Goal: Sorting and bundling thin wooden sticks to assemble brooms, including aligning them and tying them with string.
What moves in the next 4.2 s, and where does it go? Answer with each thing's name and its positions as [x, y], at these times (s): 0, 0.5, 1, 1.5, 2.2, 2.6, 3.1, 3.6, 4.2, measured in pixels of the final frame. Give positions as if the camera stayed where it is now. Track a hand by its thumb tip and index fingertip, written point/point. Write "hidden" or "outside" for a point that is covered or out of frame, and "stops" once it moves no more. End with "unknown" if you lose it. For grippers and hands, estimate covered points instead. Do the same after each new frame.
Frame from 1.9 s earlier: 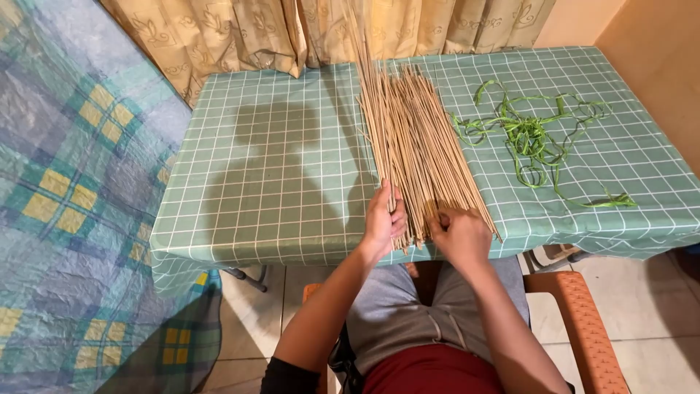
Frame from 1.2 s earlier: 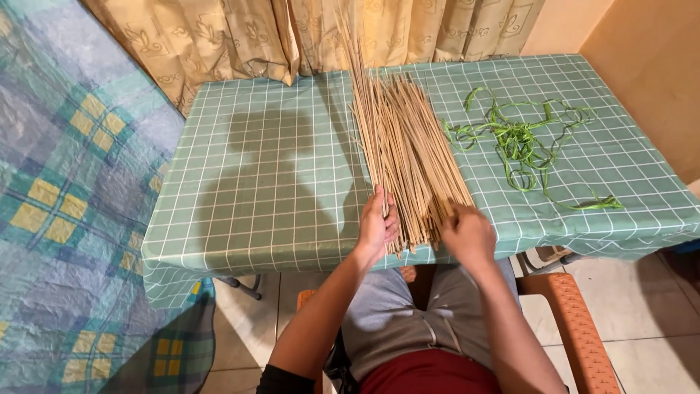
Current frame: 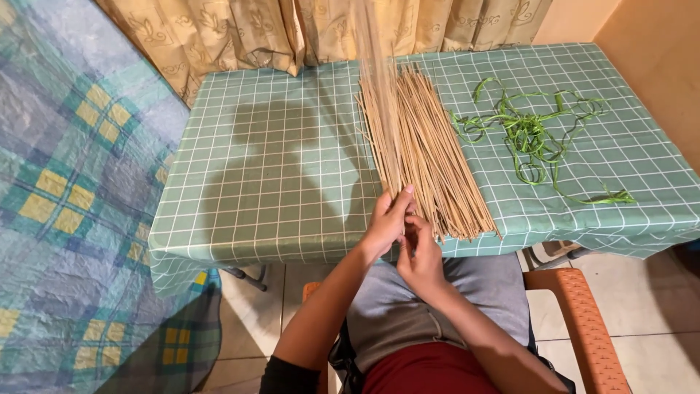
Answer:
bundle of thin wooden sticks: [386, 134] [359, 132] [367, 128] [375, 127] [377, 126] [376, 130] [378, 128] [365, 128] [367, 121]
left hand: [412, 186]/[415, 202] [359, 172]/[386, 190] [381, 177]/[396, 196] [369, 181]/[398, 198] [372, 180]/[397, 198] [372, 181]/[396, 199] [400, 178]/[404, 194] [393, 181]/[401, 187] [371, 173]/[394, 190]
right hand: [402, 236]/[408, 216] [398, 257]/[415, 244] [405, 263]/[418, 245] [422, 223]/[434, 225] [443, 216]/[449, 218] [441, 216]/[445, 227] [395, 248]/[399, 255] [408, 250]/[413, 252] [398, 246]/[411, 243]

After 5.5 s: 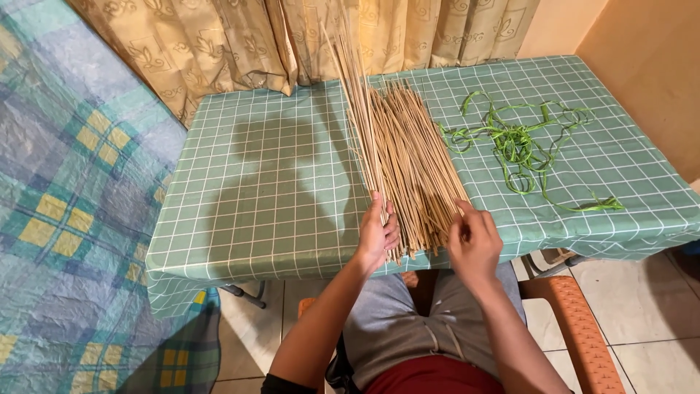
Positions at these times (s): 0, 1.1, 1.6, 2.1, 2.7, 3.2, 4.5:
bundle of thin wooden sticks: [365, 142] [351, 146] [357, 141] [363, 140] [342, 140] [340, 145] [354, 141]
left hand: [369, 194]/[389, 212] [389, 203]/[381, 203] [391, 206]/[383, 206] [396, 197]/[386, 199] [382, 192]/[377, 195] [380, 193]/[381, 199] [389, 199]/[384, 215]
right hand: [459, 216]/[455, 203] [416, 229]/[423, 230] [438, 212]/[444, 214] [446, 210]/[443, 208] [397, 271]/[398, 264] [407, 261]/[403, 260] [426, 216]/[440, 220]

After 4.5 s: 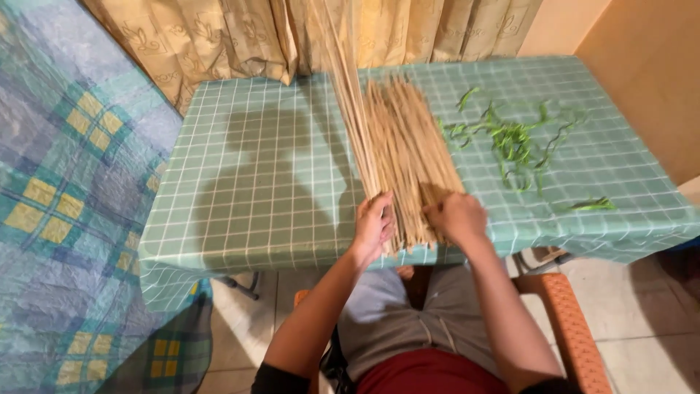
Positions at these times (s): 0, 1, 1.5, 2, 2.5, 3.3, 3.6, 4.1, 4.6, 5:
bundle of thin wooden sticks: [358, 134] [366, 137] [358, 139] [355, 138] [363, 142] [364, 135] [366, 136] [366, 136] [361, 137] [325, 143]
left hand: [390, 193]/[385, 209] [393, 192]/[388, 205] [389, 190]/[388, 210] [386, 188]/[395, 201] [392, 191]/[397, 214] [391, 192]/[389, 216] [392, 194]/[389, 218] [390, 193]/[389, 216] [393, 188]/[388, 211] [366, 177]/[380, 215]
right hand: [425, 211]/[439, 216] [451, 195]/[448, 187] [392, 246]/[392, 239] [391, 247]/[399, 250] [400, 250]/[408, 243] [420, 220]/[423, 197] [431, 211]/[432, 187] [436, 206]/[445, 179] [392, 244]/[392, 236] [391, 257]/[401, 236]

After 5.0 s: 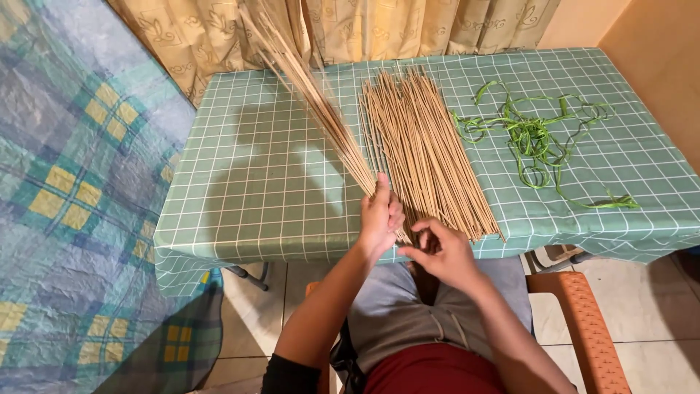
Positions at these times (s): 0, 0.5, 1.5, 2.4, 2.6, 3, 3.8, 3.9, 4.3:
bundle of thin wooden sticks: [338, 134] [354, 127] [355, 135] [354, 135] [359, 135] [369, 137] [369, 138] [356, 140] [348, 139]
thin wooden stick: hidden hidden hidden hidden [451, 133] [408, 156] hidden hidden hidden
left hand: [379, 168]/[392, 208] [396, 176]/[399, 209] [397, 187]/[392, 214] [396, 190]/[392, 213] [396, 191]/[391, 217] [399, 190]/[406, 209] [384, 189]/[388, 208] [391, 189]/[395, 208] [383, 176]/[388, 207]
right hand: [402, 251]/[412, 229] [406, 257]/[410, 233] [450, 207]/[454, 196] [460, 191]/[461, 171] [461, 185]/[462, 162] [419, 205]/[425, 175] [392, 234]/[392, 230] [399, 245]/[408, 242] [402, 276]/[416, 266]

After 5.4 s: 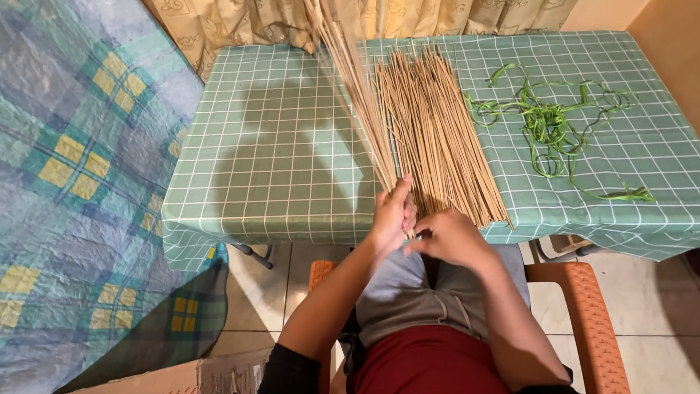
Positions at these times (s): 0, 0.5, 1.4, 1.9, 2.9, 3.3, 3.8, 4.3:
bundle of thin wooden sticks: [371, 123] [384, 116] [459, 123] [443, 125] [396, 118] [396, 121] [355, 115] [371, 122]
left hand: [407, 166]/[405, 204] [424, 193]/[409, 211] [442, 199]/[456, 215] [422, 187]/[435, 204] [392, 175]/[408, 187] [416, 176]/[411, 182] [375, 167]/[390, 186] [368, 170]/[393, 189]
right hand: [406, 255]/[415, 244] [420, 204]/[432, 214] [440, 145]/[439, 127] [464, 155]/[457, 154] [511, 169]/[515, 157] [405, 225]/[406, 221] [398, 243]/[405, 239] [412, 271]/[419, 245]

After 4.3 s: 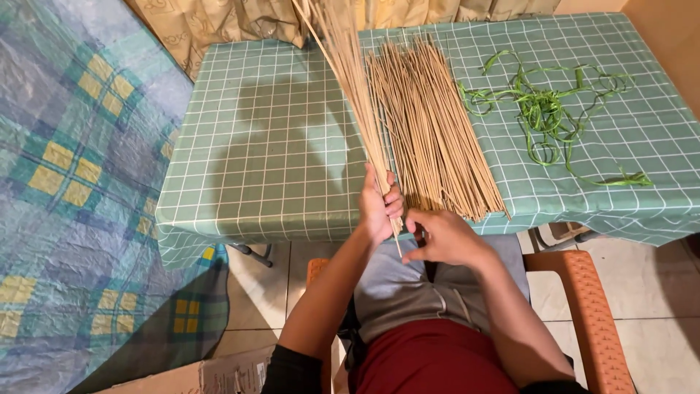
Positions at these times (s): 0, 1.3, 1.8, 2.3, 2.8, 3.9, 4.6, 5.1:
bundle of thin wooden sticks: [364, 115] [374, 113] [377, 108] [377, 104] [401, 113] [358, 112] [383, 121] [404, 123]
left hand: [363, 164]/[389, 182] [367, 166]/[394, 186] [371, 167]/[394, 188] [373, 166]/[395, 187] [396, 174]/[420, 193] [393, 165]/[394, 163] [410, 171]/[413, 189] [416, 175]/[425, 194]
right hand: [411, 265]/[417, 238] [405, 247]/[413, 220] [479, 204]/[486, 203] [488, 207]/[484, 187] [467, 226]/[472, 200] [422, 327]/[424, 294] [426, 278]/[427, 256] [429, 256]/[444, 247]

